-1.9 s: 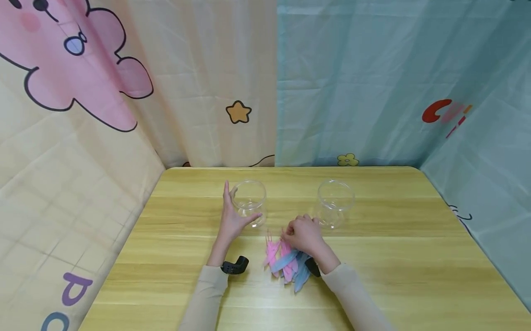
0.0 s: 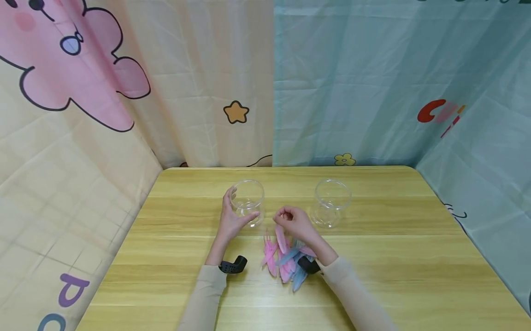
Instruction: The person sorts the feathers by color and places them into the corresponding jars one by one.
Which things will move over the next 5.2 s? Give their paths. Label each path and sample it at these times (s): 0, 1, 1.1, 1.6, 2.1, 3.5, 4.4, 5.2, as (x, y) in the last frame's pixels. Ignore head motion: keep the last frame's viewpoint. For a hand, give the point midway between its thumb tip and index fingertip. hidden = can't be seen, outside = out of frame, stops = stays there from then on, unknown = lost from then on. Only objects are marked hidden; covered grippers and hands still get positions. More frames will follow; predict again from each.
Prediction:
pink feather: (280, 238) (252, 187) (252, 190) (252, 210) (252, 210) (252, 210) (252, 210) hidden
pink feather: (308, 251) (308, 251) (308, 251) (308, 251) (308, 251) (298, 241) (262, 193) (253, 203)
right hand: (272, 220) (255, 175) (254, 178) (269, 193) (287, 225) (282, 228) (265, 177) (254, 186)

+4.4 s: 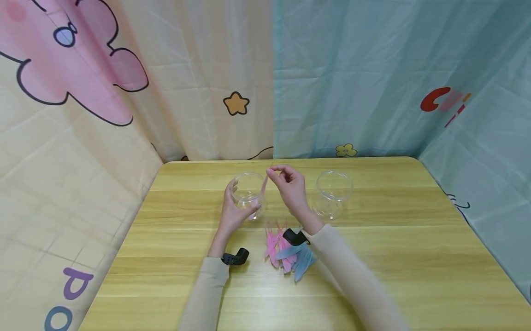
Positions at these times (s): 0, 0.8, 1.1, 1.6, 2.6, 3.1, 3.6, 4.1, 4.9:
pink feather: (264, 187) (255, 197) (252, 200) (252, 200) (252, 200) (252, 200) hidden hidden hidden
pink feather: hidden hidden (282, 240) (282, 240) (284, 239) (276, 228) (263, 187) (258, 191) (251, 197)
right hand: (267, 171) (256, 180) (266, 187) (277, 226) (278, 229) (273, 209) (272, 169) unknown

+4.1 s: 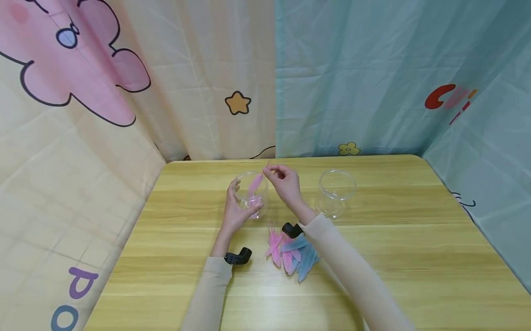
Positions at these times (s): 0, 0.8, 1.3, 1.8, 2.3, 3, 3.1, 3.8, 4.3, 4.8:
pink feather: hidden (286, 249) (286, 249) (287, 250) (291, 247) (278, 221) (275, 214) (260, 183) (260, 196) (257, 203)

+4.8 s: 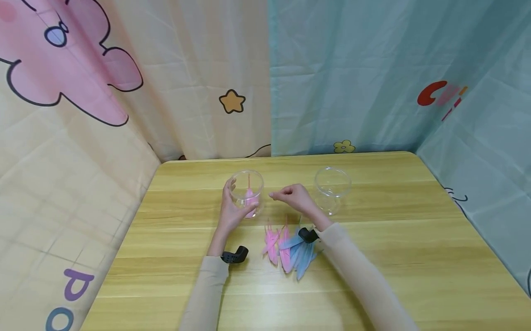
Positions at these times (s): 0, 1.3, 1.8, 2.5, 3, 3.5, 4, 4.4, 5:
pink feather: (285, 252) (284, 247) (287, 246) (278, 224) (261, 182) (253, 186) (252, 195) (252, 195) hidden
right hand: (271, 199) (286, 227) (286, 226) (277, 202) (270, 165) (260, 172) (270, 188) (275, 221) (281, 239)

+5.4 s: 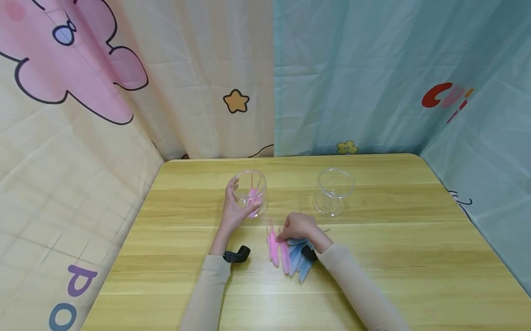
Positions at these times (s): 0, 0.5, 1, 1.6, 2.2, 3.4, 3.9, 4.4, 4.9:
pink feather: (285, 257) (287, 256) (287, 253) (286, 250) (275, 201) (255, 198) hidden hidden hidden
right hand: (282, 239) (281, 240) (280, 239) (281, 235) (277, 184) (272, 196) (279, 227) (280, 234) (282, 234)

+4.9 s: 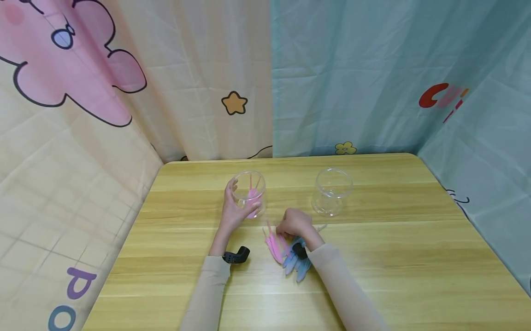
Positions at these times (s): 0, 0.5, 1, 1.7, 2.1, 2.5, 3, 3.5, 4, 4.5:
pink feather: (280, 245) (283, 244) (281, 243) (283, 243) (277, 231) (268, 186) (257, 185) (254, 198) hidden hidden
right hand: (281, 235) (277, 235) (275, 235) (273, 232) (271, 214) (273, 171) (259, 173) (269, 195) (267, 236) (265, 236)

